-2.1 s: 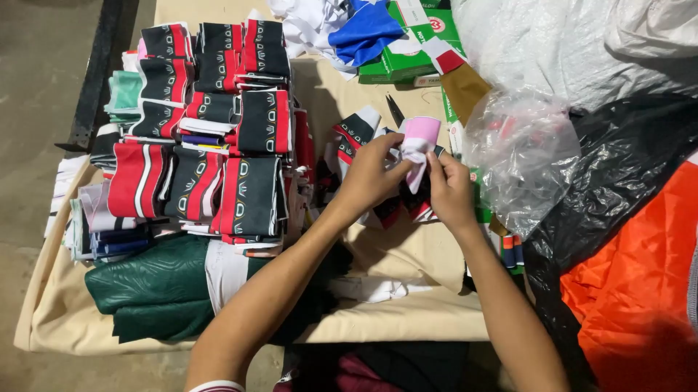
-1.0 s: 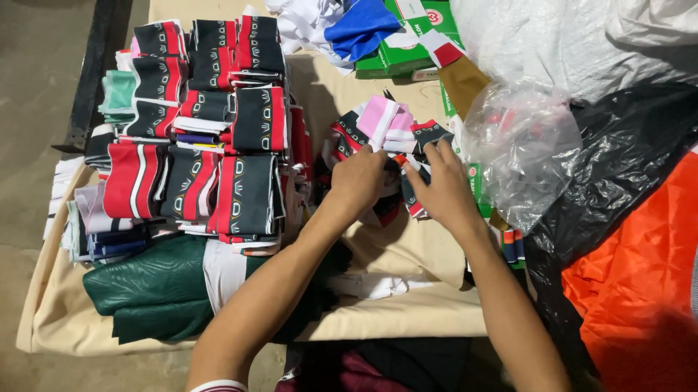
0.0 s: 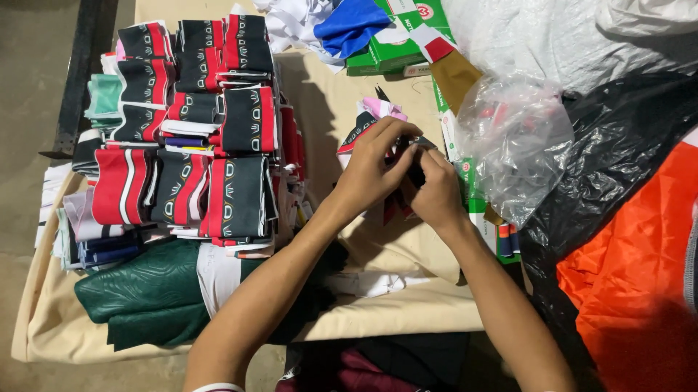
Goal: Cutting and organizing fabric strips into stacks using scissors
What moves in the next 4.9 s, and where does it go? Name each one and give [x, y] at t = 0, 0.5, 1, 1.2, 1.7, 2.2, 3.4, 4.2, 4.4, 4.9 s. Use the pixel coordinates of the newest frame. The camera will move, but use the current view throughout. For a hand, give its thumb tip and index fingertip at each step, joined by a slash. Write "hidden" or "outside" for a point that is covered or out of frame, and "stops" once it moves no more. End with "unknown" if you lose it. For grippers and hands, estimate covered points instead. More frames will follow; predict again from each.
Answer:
black and red patterned fabric strip with white backing: [409, 150] [412, 151] [416, 156] [409, 154] [425, 130] [427, 129] [387, 137] [403, 140] [405, 141] [421, 153]
left hand: [416, 146]/[422, 134] [398, 149]/[397, 144] [403, 153]/[422, 128] [404, 156]/[419, 136] [370, 132]/[382, 113] [383, 138]/[392, 90] [400, 140]/[366, 106] [392, 146]/[412, 106] [390, 156]/[405, 117] [409, 158]/[413, 155]
right hand: [405, 167]/[409, 160] [435, 146]/[430, 150] [411, 158]/[421, 140] [423, 154]/[418, 155] [495, 110]/[475, 128] [453, 81]/[465, 72] [424, 149]/[426, 141] [420, 147]/[426, 126] [419, 148]/[425, 136] [448, 145]/[435, 156]

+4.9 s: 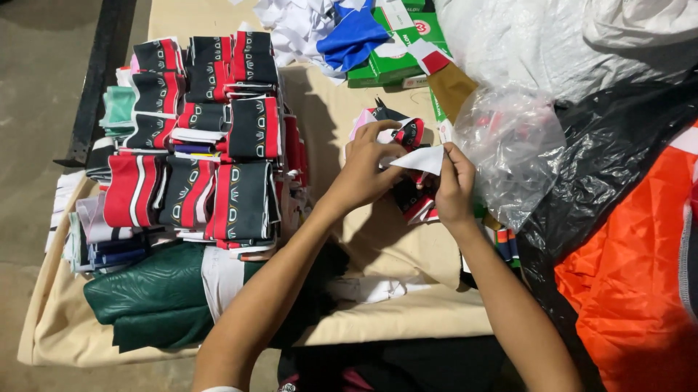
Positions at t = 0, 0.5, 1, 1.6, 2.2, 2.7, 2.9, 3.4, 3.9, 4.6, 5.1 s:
black and red patterned fabric strip with white backing: [418, 161] [407, 164] [397, 147] [387, 144] [379, 143] [383, 123] [393, 128] [379, 127] [370, 133] [360, 171] [356, 176]
large scissors with wrapped handles: [379, 106] [379, 106] [379, 106] [379, 106] [405, 147] [406, 149] [406, 154] [424, 160] [427, 188] [425, 209] [425, 213]
folded black and red fabric strip: [416, 203] [416, 203] [416, 203] [390, 224] [382, 238] stops
left hand: [406, 167]/[410, 164] [390, 144]/[390, 129] [386, 133]/[395, 114] [371, 126]/[383, 116] [384, 145]/[395, 133] [386, 133]/[395, 118] [380, 126]/[393, 110] [379, 116]/[371, 92] [373, 117]/[370, 80] [365, 161]/[380, 114] [360, 169]/[379, 121]
right hand: [444, 154]/[432, 165] [435, 143]/[426, 161] [424, 147]/[422, 141] [400, 182]/[410, 146] [406, 181]/[416, 175] [417, 184]/[422, 191] [407, 166]/[411, 169] [433, 196]/[416, 204] [455, 239]/[434, 227] [461, 254]/[444, 229] [455, 262]/[438, 247]

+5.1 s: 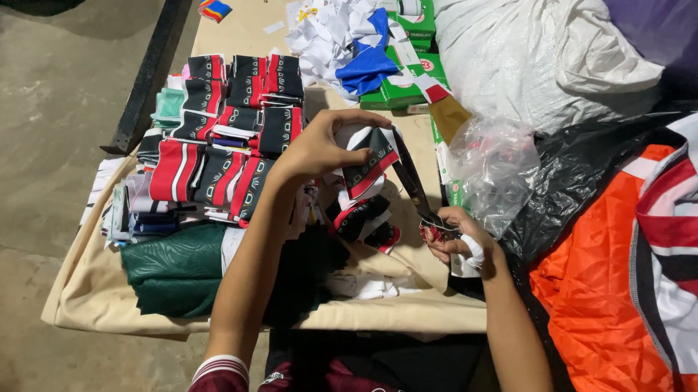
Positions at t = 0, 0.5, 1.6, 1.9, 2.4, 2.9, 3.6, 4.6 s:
right hand: [445, 252]/[432, 241] [438, 247]/[420, 240] [437, 245]/[426, 240] [436, 247]/[423, 244] [427, 247]/[425, 245] stops

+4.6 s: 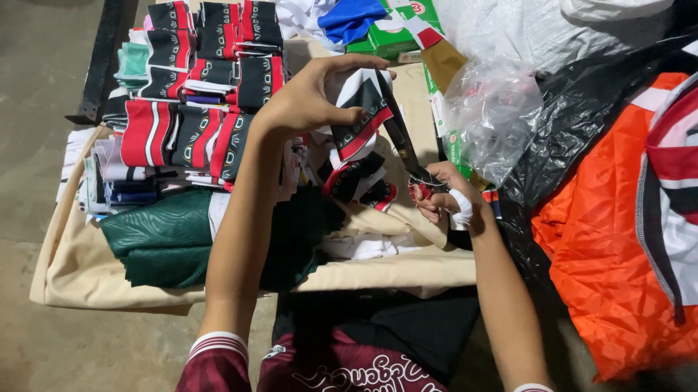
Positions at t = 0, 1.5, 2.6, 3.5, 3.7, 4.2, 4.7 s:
left hand: [357, 115]/[387, 63] [373, 104]/[391, 64] [368, 107]/[389, 67] [370, 109]/[391, 67] [370, 109]/[391, 65] [377, 112]/[393, 66] [377, 113]/[394, 71]

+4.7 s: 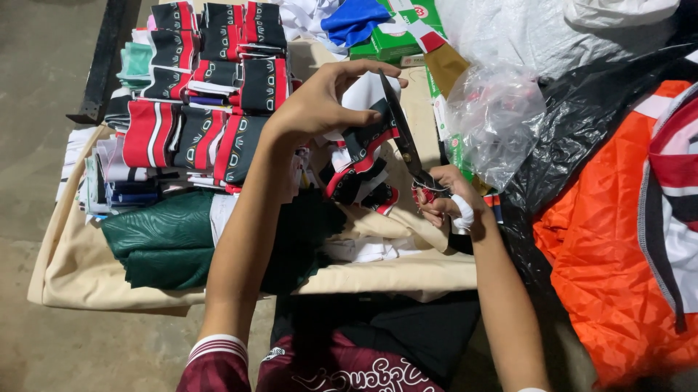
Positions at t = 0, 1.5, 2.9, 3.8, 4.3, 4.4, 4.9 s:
black and red patterned fabric strip with white backing: [370, 127] [372, 133] [372, 139] [361, 125] [377, 132] [383, 133] [386, 115]
large scissors with wrapped handles: [412, 160] [413, 159] [436, 82] [442, 85] [423, 88] [422, 89] [445, 99]
left hand: [379, 118]/[397, 76] [387, 126]/[403, 89] [421, 169]/[410, 186] [385, 139]/[386, 114] [383, 140]/[388, 104] [384, 137]/[383, 105] [372, 126]/[357, 78]
right hand: [429, 207]/[426, 205] [434, 208]/[428, 206] [403, 116]/[417, 115] [396, 127]/[414, 120] [389, 143]/[403, 133] [394, 139]/[405, 132] [407, 129]/[417, 127]

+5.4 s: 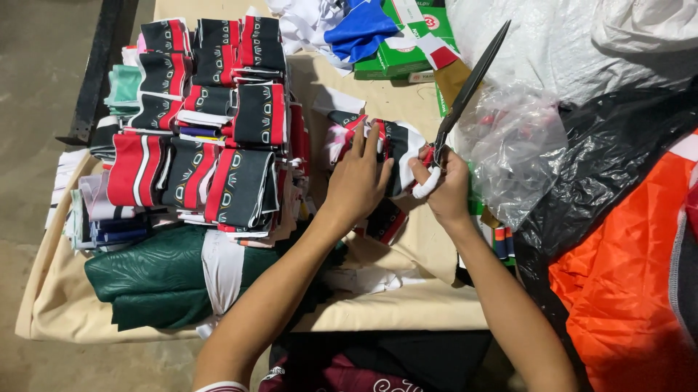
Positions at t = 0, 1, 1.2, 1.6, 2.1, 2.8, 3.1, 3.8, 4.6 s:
black and red patterned fabric strip with white backing: [395, 150] [395, 147] [396, 152] [397, 157] [397, 159] [394, 157] [394, 144] [368, 106] [382, 52]
large scissors with wrapped handles: [448, 124] [461, 123] [465, 123] [459, 126] [460, 125] [460, 124] [456, 119] [457, 114] [425, 125]
left hand: [389, 162]/[376, 126] [403, 152]/[376, 122] [414, 163]/[398, 143] [401, 157]/[402, 141] [399, 156]/[402, 138] [399, 157]/[405, 137] [396, 148]/[394, 122] [364, 108]/[360, 86] [384, 53]/[368, 26]
right hand: [409, 160]/[419, 160] [415, 151]/[428, 151] [421, 148]/[432, 150] [415, 152]/[426, 153] [420, 149]/[430, 151] [420, 146]/[431, 148] [416, 151]/[427, 151] [416, 150]/[427, 150] [446, 155]/[408, 181]

